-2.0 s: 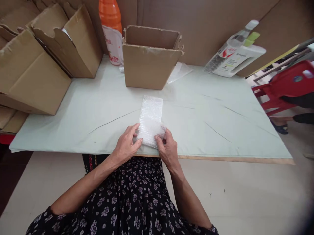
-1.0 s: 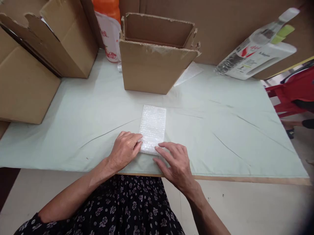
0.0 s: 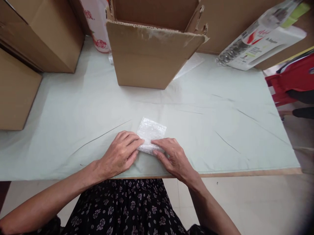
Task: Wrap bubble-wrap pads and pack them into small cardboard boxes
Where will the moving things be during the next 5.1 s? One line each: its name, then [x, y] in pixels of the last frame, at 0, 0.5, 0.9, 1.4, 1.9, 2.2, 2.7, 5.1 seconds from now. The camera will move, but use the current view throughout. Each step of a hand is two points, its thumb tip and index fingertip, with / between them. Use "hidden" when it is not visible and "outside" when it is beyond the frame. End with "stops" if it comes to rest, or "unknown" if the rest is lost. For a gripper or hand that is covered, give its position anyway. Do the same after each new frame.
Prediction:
bubble-wrap pad: [151, 136] [154, 131] [155, 143] [177, 137] [164, 100] [135, 124] [140, 127] hidden
small cardboard box with red and white packets: [153, 43] [153, 43] [153, 43] [156, 46] [150, 124] [145, 116] [148, 109] [148, 109]
left hand: [136, 149]/[146, 143] [142, 134]/[139, 118] [145, 139]/[149, 121] [133, 46]/[144, 46] [101, 152]/[112, 152] [105, 145]/[115, 146] [88, 138]/[63, 114] [205, 131]/[212, 122]
right hand: [154, 149]/[150, 142] [160, 138]/[157, 131] [160, 151]/[159, 132] [183, 141]/[181, 139] [183, 104]/[178, 100] [154, 124]/[155, 131] [260, 107]/[255, 95] unknown

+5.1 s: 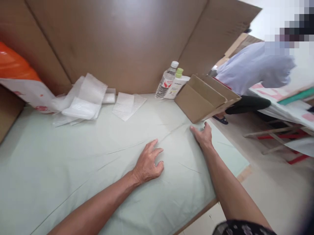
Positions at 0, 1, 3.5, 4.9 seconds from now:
small cardboard box with a white carton: hidden outside [49, 147] [74, 102]
left hand: [161, 162]/[164, 150] outside [42, 186]/[32, 177] [67, 129]/[59, 115]

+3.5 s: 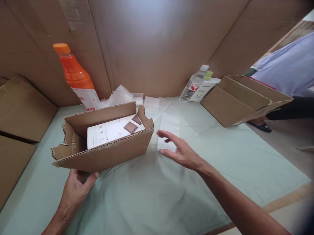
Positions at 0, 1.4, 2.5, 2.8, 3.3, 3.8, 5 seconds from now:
small cardboard box with a white carton: [104, 140] [123, 106] stops
bubble-wrap pad: [168, 129] [168, 129] [134, 172] [127, 184] [122, 173] [121, 174] [116, 179]
left hand: [98, 170]/[88, 163] [109, 128]/[103, 116] [121, 213]/[127, 216] outside/[132, 234] [117, 200]/[121, 183] [116, 215]/[117, 192] [102, 212]/[98, 187]
right hand: [160, 150]/[156, 132] [144, 120]/[142, 111] [138, 141]/[136, 139] [130, 140]/[128, 131] [146, 203]/[138, 177] [133, 202]/[125, 201] [126, 190]/[122, 183]

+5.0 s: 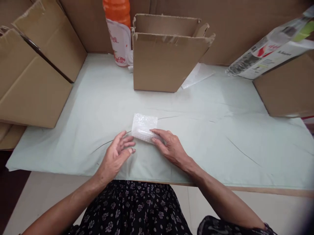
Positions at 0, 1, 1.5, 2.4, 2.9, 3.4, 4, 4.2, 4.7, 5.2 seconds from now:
small cardboard box with a white carton: [168, 54] [168, 54] [168, 64] [147, 97] [147, 94] [144, 92] [156, 87] [199, 112] [165, 116] [267, 137]
bubble-wrap pad: [144, 128] [162, 138] [207, 128] [104, 79] [114, 95] [116, 94] [120, 80] [154, 101] [134, 106] [210, 104]
left hand: [133, 144]/[127, 130] [150, 100]/[154, 73] [148, 71]/[156, 72] [105, 123]/[113, 117] [102, 123]/[82, 104] [118, 118]/[109, 104] [130, 113]/[126, 103] [150, 127]/[149, 118] [137, 133]/[131, 120] [200, 126]/[201, 115]
right hand: [151, 138]/[147, 133] [167, 137]/[168, 134] [215, 128]/[217, 119] [101, 66]/[94, 72] [120, 78]/[113, 91] [134, 66]/[114, 67] [178, 108]/[181, 103] [205, 140]/[210, 135] unknown

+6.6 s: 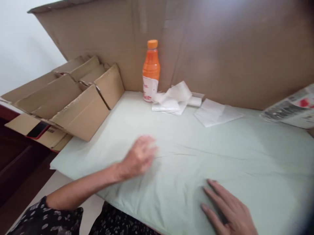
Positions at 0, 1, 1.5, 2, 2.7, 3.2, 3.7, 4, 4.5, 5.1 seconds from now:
small cardboard box with red snack packets: [81, 113] [154, 140] [158, 120] [160, 109] [166, 109] [166, 109] [166, 109] [166, 109] [169, 110] [172, 99]
long bubble-wrap sheet: [210, 112] [210, 112] [210, 112] [210, 112] [233, 122] [170, 166] [151, 166] [153, 169] stops
bubble-wrap sheet: [229, 116] [229, 116] [229, 116] [229, 116] [229, 116] [229, 116] [223, 122] [220, 132] [218, 147] [218, 147]
left hand: [148, 157]/[156, 150] [103, 153]/[92, 131] [142, 136]/[136, 129] [149, 128]/[143, 123] [147, 127]/[137, 114] [164, 171]/[158, 151] [140, 170]/[135, 153] [142, 180]/[145, 174] [150, 126]/[146, 116] [149, 121]/[143, 112]
right hand: [209, 204]/[207, 187] [174, 180]/[179, 164] [175, 150]/[180, 133] [214, 125]/[209, 118] [255, 128]/[249, 126] [195, 159]/[191, 159] [201, 131]/[203, 124] [224, 147]/[215, 145] [182, 140]/[187, 125] [199, 125]/[199, 119]

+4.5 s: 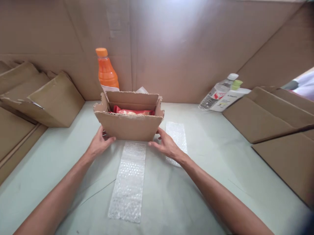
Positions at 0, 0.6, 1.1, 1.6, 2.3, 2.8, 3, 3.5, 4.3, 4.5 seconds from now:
small cardboard box with red snack packets: [130, 117] [131, 106] stops
long bubble-wrap sheet: [129, 181] [129, 181] [124, 183] [140, 187] [160, 181] [161, 166] [161, 165] [160, 161] [161, 167] [161, 181]
bubble-wrap sheet: [176, 142] [176, 142] [167, 153] [163, 155] [163, 155] [165, 150] [164, 148] [163, 147] [163, 162] [163, 173]
left hand: [116, 136]/[111, 126] [115, 131]/[108, 122] [124, 171]/[119, 174] [130, 186]/[127, 179] [153, 202]/[152, 190] [152, 177]/[147, 163] [150, 190]/[161, 181] [148, 182]/[159, 175] [153, 183]/[158, 169] [151, 185]/[156, 171]
right hand: [149, 142]/[151, 127] [161, 124]/[160, 118] [165, 172]/[163, 163] [164, 179]/[159, 166] [171, 159]/[174, 147] [172, 182]/[166, 169] [168, 173]/[166, 160] [169, 183]/[163, 181] [167, 183]/[159, 175] [168, 193]/[162, 181]

